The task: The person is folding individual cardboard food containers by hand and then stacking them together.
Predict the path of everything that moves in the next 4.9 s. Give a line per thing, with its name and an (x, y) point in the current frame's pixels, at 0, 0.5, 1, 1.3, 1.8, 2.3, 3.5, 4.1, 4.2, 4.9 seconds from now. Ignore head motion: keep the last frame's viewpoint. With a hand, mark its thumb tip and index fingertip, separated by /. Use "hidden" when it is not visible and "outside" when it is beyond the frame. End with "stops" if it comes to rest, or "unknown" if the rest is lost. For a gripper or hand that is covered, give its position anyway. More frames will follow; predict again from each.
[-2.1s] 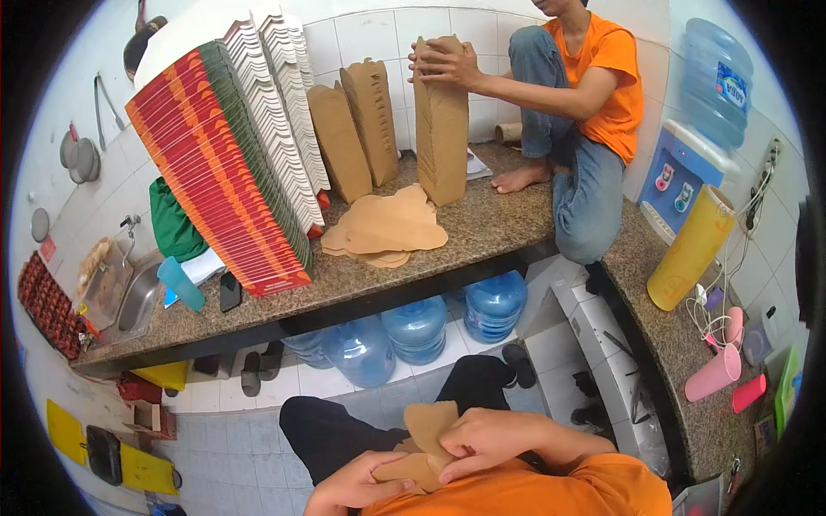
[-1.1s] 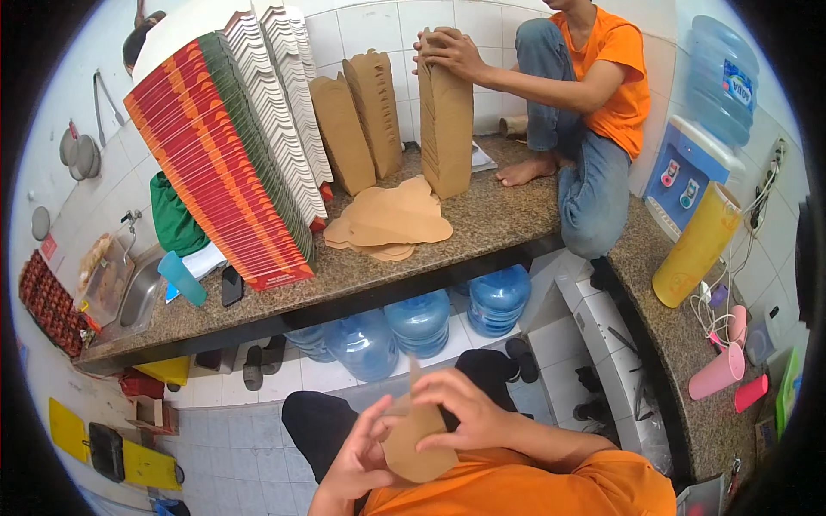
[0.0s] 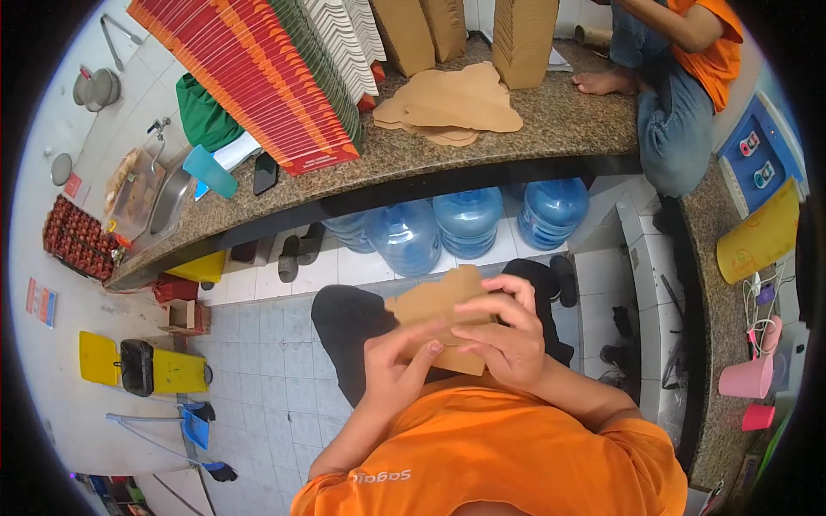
brown cardboard food container: (439, 316) (422, 292) (411, 302) (426, 318) (439, 348) (431, 355) (518, 232) (608, 87) stops
left hand: (438, 340)/(429, 315) (407, 327)/(386, 285) (413, 326)/(426, 312) (434, 343)/(444, 325) (442, 371)/(448, 345) (434, 378)/(441, 365) (279, 425)/(270, 414) (339, 361)/(339, 360) (330, 347)/(333, 346) (338, 330)/(331, 328)
right hand: (460, 342)/(458, 325) (463, 321)/(470, 314) (467, 310)/(479, 308) (462, 335)/(472, 361) (450, 347)/(442, 324) (458, 388)/(462, 380) (556, 240)/(581, 252) (569, 136)/(577, 148) (548, 151)/(557, 156) (496, 140)/(496, 133)

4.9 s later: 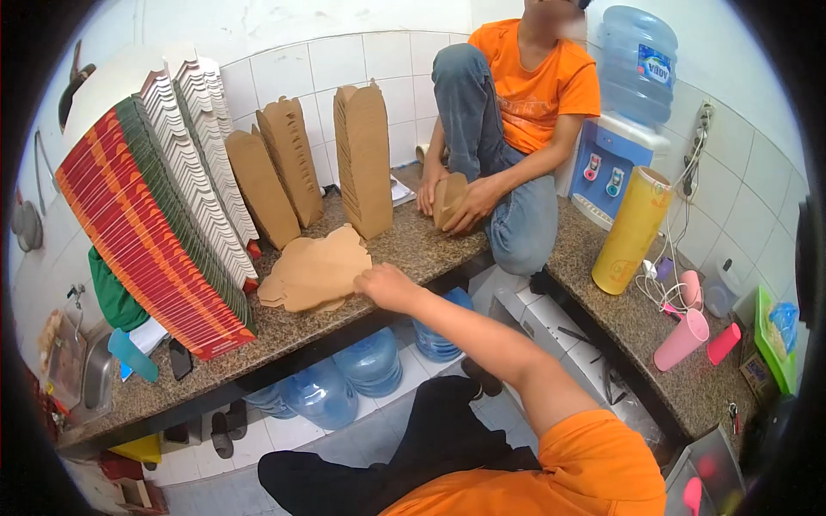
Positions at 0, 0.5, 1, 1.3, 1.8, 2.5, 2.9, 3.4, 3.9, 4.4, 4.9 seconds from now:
brown cardboard food container: (318, 268) (306, 257) (324, 447) (345, 418) (372, 438) (322, 431) (323, 454) (319, 461) (324, 459) (322, 455) (380, 463)
left hand: (291, 490)/(284, 490) (288, 494)/(279, 495) (290, 473)/(274, 456) (335, 460)/(318, 449) (361, 465)/(340, 454) (346, 470)/(307, 447) (350, 465)/(335, 449) (363, 473)/(348, 457) (366, 475)/(351, 454) (348, 465)/(335, 449) (381, 481)/(378, 459)
right hand: (364, 290)/(363, 284) (348, 311)/(349, 304) (384, 429)/(387, 421) (391, 391)/(389, 370) (371, 462)/(355, 447) (371, 449)/(379, 441) (361, 456)/(370, 449) (361, 462)/(388, 475) (370, 450)/(390, 473) (373, 465)/(377, 453) (394, 449)/(387, 442)

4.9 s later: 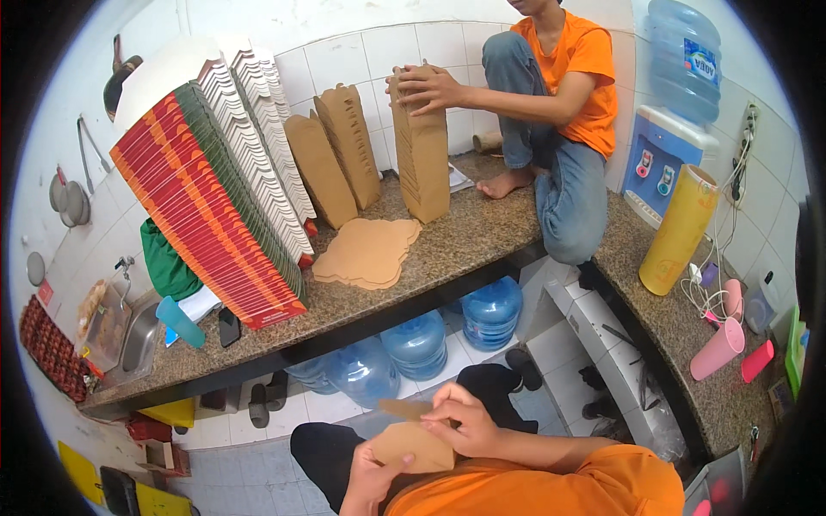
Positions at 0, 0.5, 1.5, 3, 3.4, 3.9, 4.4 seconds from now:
brown cardboard food container: (413, 441) (420, 457) (418, 460) (398, 435) (370, 407) (385, 416) (382, 429)
left hand: (411, 458)/(412, 438) (415, 492)/(419, 482) (421, 492)/(434, 475) (398, 450)/(385, 429) (405, 445)/(379, 428) (395, 437)/(394, 420) (400, 449)/(396, 430)
right hand: (429, 428)/(423, 420) (446, 499)/(454, 484) (444, 483)/(448, 463) (408, 445)/(410, 438) (413, 419)/(410, 421) (422, 418)/(431, 419) (425, 449)/(426, 436)

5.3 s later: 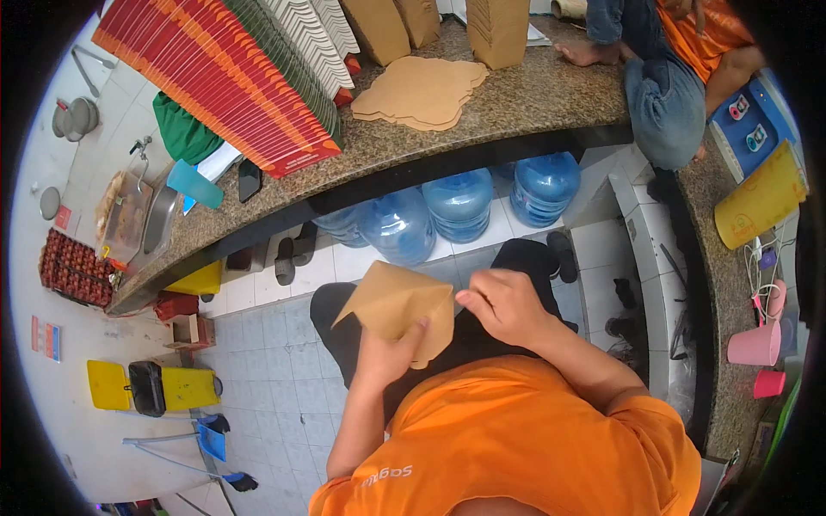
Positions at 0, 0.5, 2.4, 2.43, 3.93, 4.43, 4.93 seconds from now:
brown cardboard food container: (404, 310) (438, 341) (427, 252) (429, 242) (256, 249) (94, 269) (136, 298)
tall stack of nested brown cardboard containers: (498, 27) (498, 27) (498, 27) (498, 27) (435, 78) (263, 324) (286, 350)
left hand: (425, 324)/(420, 300) (439, 364)/(448, 345) (405, 295)/(390, 263) (376, 287)/(375, 258) (217, 296)/(250, 227) (79, 368)/(76, 289) (180, 386)/(125, 327)
right hand: (453, 306)/(467, 303) (445, 336)/(440, 314) (458, 298)/(460, 211) (456, 290)/(465, 201) (461, 226)/(443, 152) (378, 389)/(351, 296) (360, 380)/(354, 298)

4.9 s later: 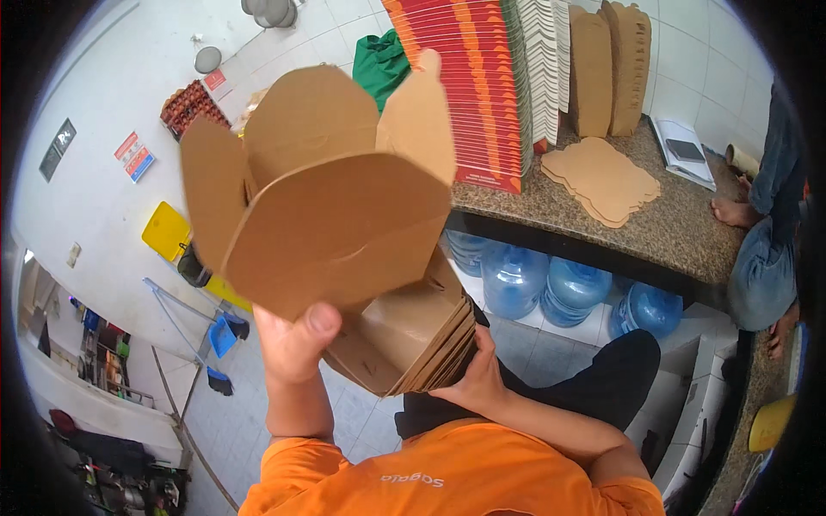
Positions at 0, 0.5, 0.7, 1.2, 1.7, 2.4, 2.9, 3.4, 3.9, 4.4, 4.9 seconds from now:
brown cardboard food container: (323, 206) (393, 198) (391, 174) hidden hidden hidden hidden hidden hidden hidden hidden
tall stack of nested brown cardboard containers: (407, 329) (414, 270) (422, 248) (393, 297) (405, 311) (437, 298) (529, 248) (607, 329) (590, 356) (587, 328) (553, 274)
left hand: (335, 310)/(276, 217) (356, 318)/(316, 250) (375, 268)/(327, 202) (326, 357)/(339, 318) (347, 402)/(405, 340) (392, 363)/(458, 288) (466, 266)/(492, 247) (570, 285)/(581, 313) (589, 308)/(599, 336) (540, 305)/(562, 324) (533, 277)/(566, 290)
right hand: (425, 385)/(470, 320) (426, 372)/(475, 310) (433, 366)/(485, 304) (420, 369)/(466, 308) (426, 384)/(463, 311) (467, 371)/(455, 275) (513, 375)/(557, 298) (673, 311)/(659, 309) (637, 357)/(626, 347) (666, 282)/(661, 267) (550, 380)/(555, 359)

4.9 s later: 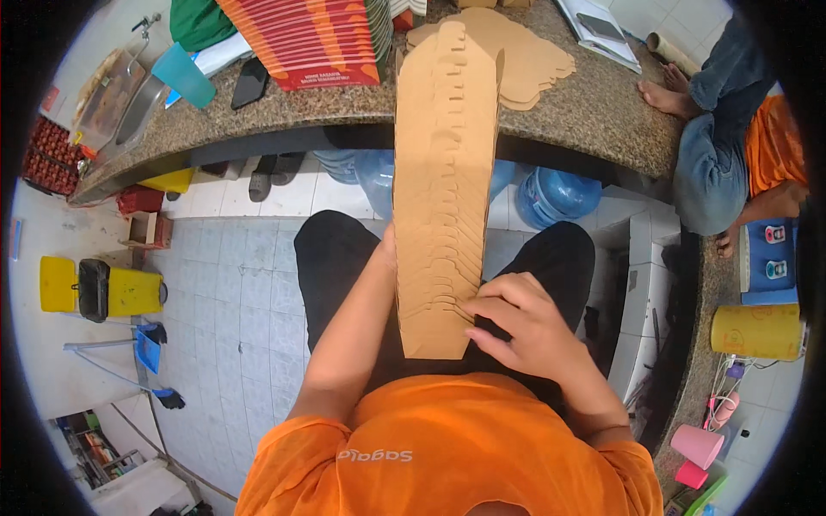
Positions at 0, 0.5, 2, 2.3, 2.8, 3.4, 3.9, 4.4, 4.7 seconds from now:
tall stack of nested brown cardboard containers: (443, 193) (459, 196) (472, 193) (471, 193) (481, 191) (487, 196) (501, 209) (514, 219) (519, 225)
left hand: (416, 185)/(464, 193) (401, 197)/(449, 194) (408, 209)/(459, 214) (411, 210)/(462, 214) (419, 218)/(461, 222) (421, 225)/(464, 227) (424, 235)/(465, 230) (426, 243)/(469, 230) (428, 244)/(469, 229)
right hand: (473, 333)/(474, 308) (465, 316)/(467, 309) (462, 281)/(479, 227) (469, 264)/(486, 230) (471, 250)/(489, 199) (484, 248)/(508, 221) (511, 246)/(550, 195) (555, 264)/(590, 245) (564, 269)/(602, 246)

